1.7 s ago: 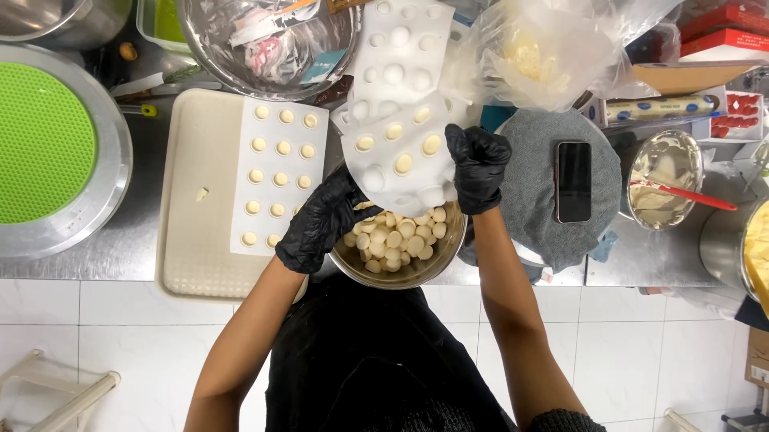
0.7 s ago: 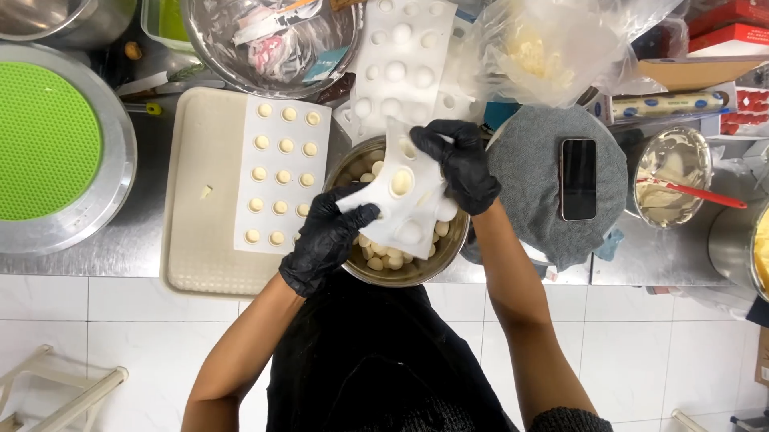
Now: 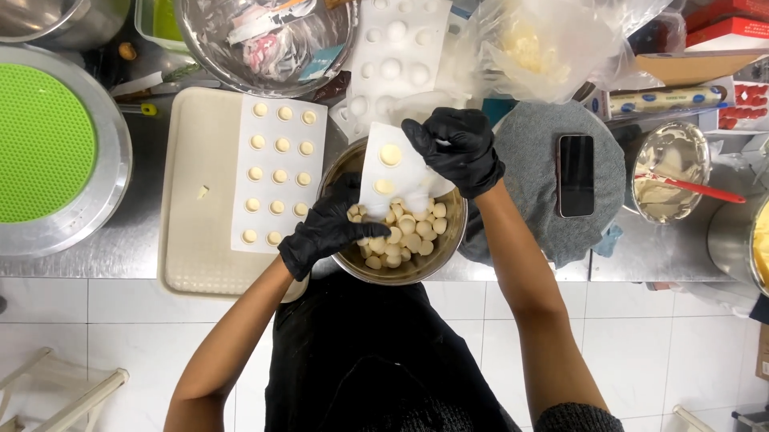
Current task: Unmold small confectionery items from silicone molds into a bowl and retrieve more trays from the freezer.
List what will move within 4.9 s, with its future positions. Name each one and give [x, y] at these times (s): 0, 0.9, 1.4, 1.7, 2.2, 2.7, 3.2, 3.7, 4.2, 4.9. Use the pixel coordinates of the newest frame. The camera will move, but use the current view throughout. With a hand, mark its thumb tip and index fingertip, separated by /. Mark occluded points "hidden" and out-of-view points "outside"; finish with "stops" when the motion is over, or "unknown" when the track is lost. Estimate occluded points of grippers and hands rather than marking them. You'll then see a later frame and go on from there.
white silicone mold: [406, 162] [405, 168] [399, 173] [399, 183] [403, 184] [405, 182] [402, 190] [404, 206] [398, 207] [401, 193]
left hand: [384, 226]/[379, 189] [391, 229]/[398, 198] [377, 181]/[380, 160] [387, 184]/[392, 170] [391, 213]/[398, 189] [387, 218]/[384, 179] [401, 193]/[368, 124] [401, 187]/[400, 176] [392, 209]/[387, 185] [391, 200]/[388, 159]
right hand: [407, 123]/[431, 140] [415, 102]/[437, 131] [401, 139]/[427, 160] [397, 146]/[424, 161] [407, 132]/[422, 146] [393, 151]/[419, 163] [388, 154]/[382, 136] [388, 143]/[386, 141] [382, 153]/[387, 153] [380, 148]/[404, 159]

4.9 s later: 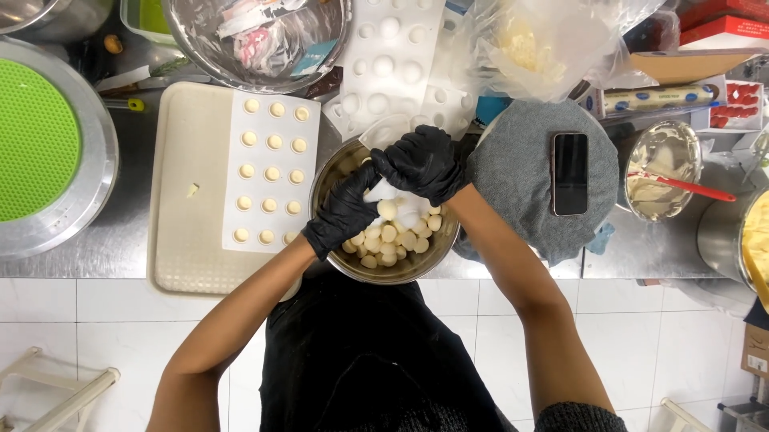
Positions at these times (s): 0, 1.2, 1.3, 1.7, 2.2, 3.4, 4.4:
white silicone mold: [399, 198] [389, 204] [380, 193] [387, 191] [375, 183] [512, 5] [439, 80]
white silicone mold: [272, 173] [272, 173] [272, 173] [272, 173] [272, 173] [272, 173] [309, 200]
left hand: [388, 205]/[387, 164] [400, 218]/[401, 205] [394, 218]/[396, 205] [397, 227]/[391, 207] [389, 228]/[387, 192] [378, 165]/[385, 139] [287, 186]/[289, 187]
right hand: [380, 153]/[403, 164] [425, 187]/[421, 171] [423, 194]/[421, 180] [407, 180]/[407, 168] [405, 165]/[405, 158] outside [394, 163]/[388, 137]

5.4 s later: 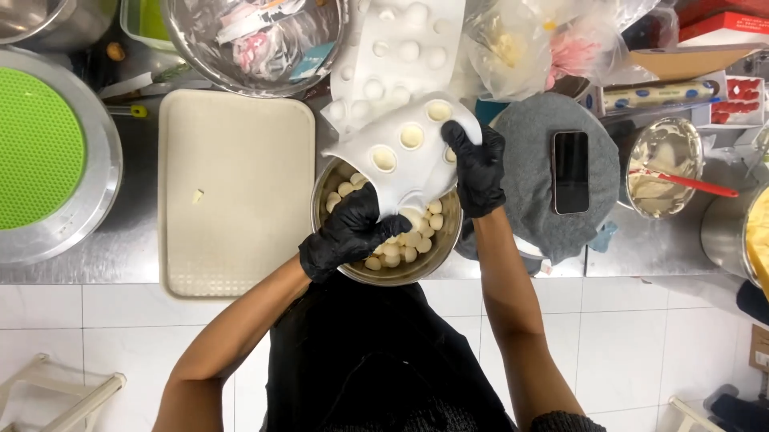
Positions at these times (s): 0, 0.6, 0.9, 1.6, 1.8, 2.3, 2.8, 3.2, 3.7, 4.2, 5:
white silicone mold: [402, 156] [403, 136] [398, 134] [430, 170] [424, 163] [435, 142] [442, 147] [435, 143] [433, 140] [434, 146] [423, 151]
left hand: [403, 224]/[403, 207] [384, 228]/[386, 180] [377, 210]/[382, 187] [409, 211]/[416, 196] [412, 225]/[420, 203] [384, 204]/[396, 170] [403, 215]/[407, 198] [409, 247]/[418, 217] [387, 221]/[380, 176] [383, 215]/[388, 190] [393, 233]/[398, 198]
right hand: [445, 131]/[445, 119] [440, 150]/[443, 123] [436, 143]/[440, 116] [463, 118]/[463, 110] [462, 119]/[460, 109] [471, 125]/[478, 117] [489, 116]/[488, 105] [476, 96]/[472, 92] [477, 109]/[478, 99] [484, 103]/[482, 96] [467, 95]/[460, 87]

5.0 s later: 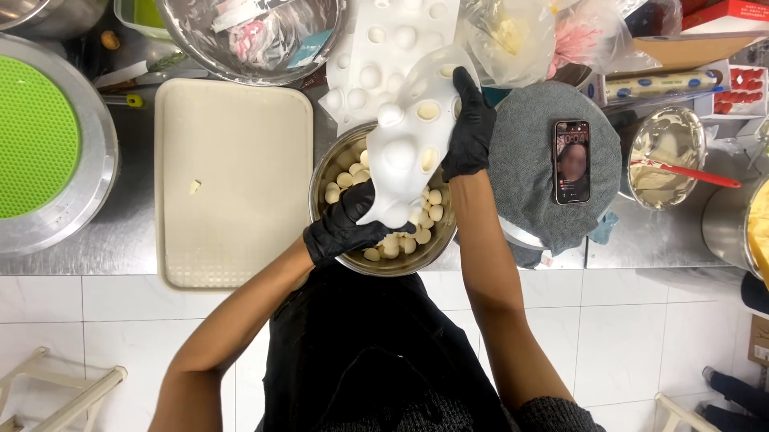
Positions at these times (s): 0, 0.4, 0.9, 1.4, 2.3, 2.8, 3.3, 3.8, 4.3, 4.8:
white silicone mold: [415, 138] [407, 131] [398, 132] [409, 140] [409, 135] [393, 144] [386, 149] [371, 155] [373, 147] [386, 144]
left hand: [391, 226]/[394, 189] [394, 219]/[380, 164] [388, 200]/[388, 178] [393, 214]/[388, 171] [397, 195]/[394, 171] [393, 226]/[392, 187] [357, 229]/[366, 181] [358, 169]/[355, 146] [354, 148]/[357, 130] [360, 157]/[366, 146]
right hand: [459, 75]/[451, 67] [463, 82]/[456, 72] [468, 98]/[458, 77] [465, 84]/[451, 74] [451, 120]/[451, 110] [439, 121]/[438, 110] [418, 145]/[424, 115] [402, 175]/[400, 146] [386, 214]/[382, 184] [390, 204]/[387, 176]

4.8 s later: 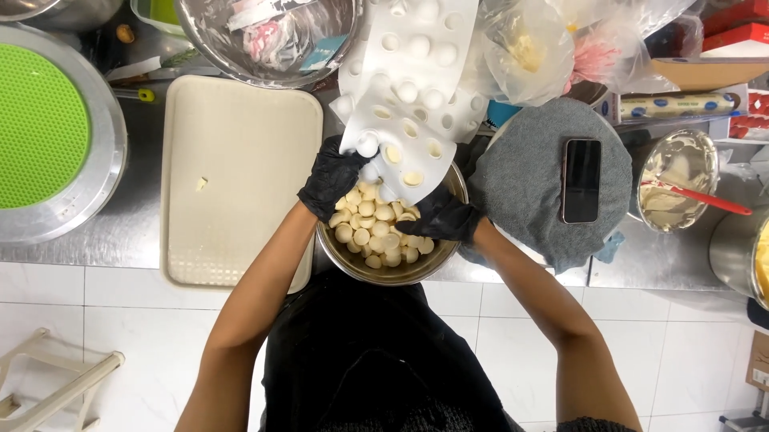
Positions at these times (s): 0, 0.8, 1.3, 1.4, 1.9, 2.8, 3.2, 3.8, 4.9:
white silicone mold: [396, 142] [383, 141] [393, 150] [397, 150] [406, 169] [410, 158] [388, 152] [393, 164] [396, 160]
left hand: [370, 153]/[376, 143] [367, 171]/[364, 157] [376, 175]/[372, 148] [381, 174]/[379, 150] [379, 162]/[382, 153] [388, 167]/[391, 150] [373, 160]/[374, 154] [374, 157]/[376, 151] [384, 189]/[373, 143]
right hand: [396, 203]/[395, 174] [404, 157]/[398, 129] [409, 161]/[422, 127] [409, 164]/[426, 128] [412, 180]/[422, 152] [419, 173]/[420, 162] [416, 171]/[414, 154] [430, 178]/[409, 152] [431, 175]/[425, 148]

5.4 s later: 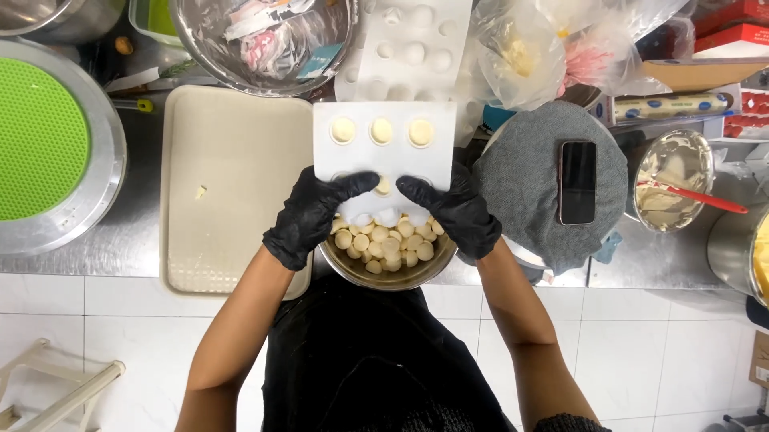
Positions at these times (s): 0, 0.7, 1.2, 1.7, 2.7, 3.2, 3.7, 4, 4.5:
white silicone mold: [383, 162] [377, 184] [397, 195] [369, 167] [377, 173] [366, 166] [360, 167] [355, 165] [376, 170]
left hand: [375, 181]/[378, 162] [384, 223]/[375, 174] [381, 226]/[389, 204] [368, 192]/[367, 163] [361, 174]/[362, 162] [355, 175]/[348, 159] [340, 170]/[343, 159] [344, 165]/[341, 156] [358, 195]/[360, 175]
right hand: [404, 182]/[404, 155] [399, 184]/[400, 163] [406, 179]/[407, 156] [398, 199]/[407, 148] [426, 176]/[410, 159] [410, 158]/[397, 142] [407, 206]/[391, 147] [396, 189]/[385, 147] [423, 168]/[422, 135]

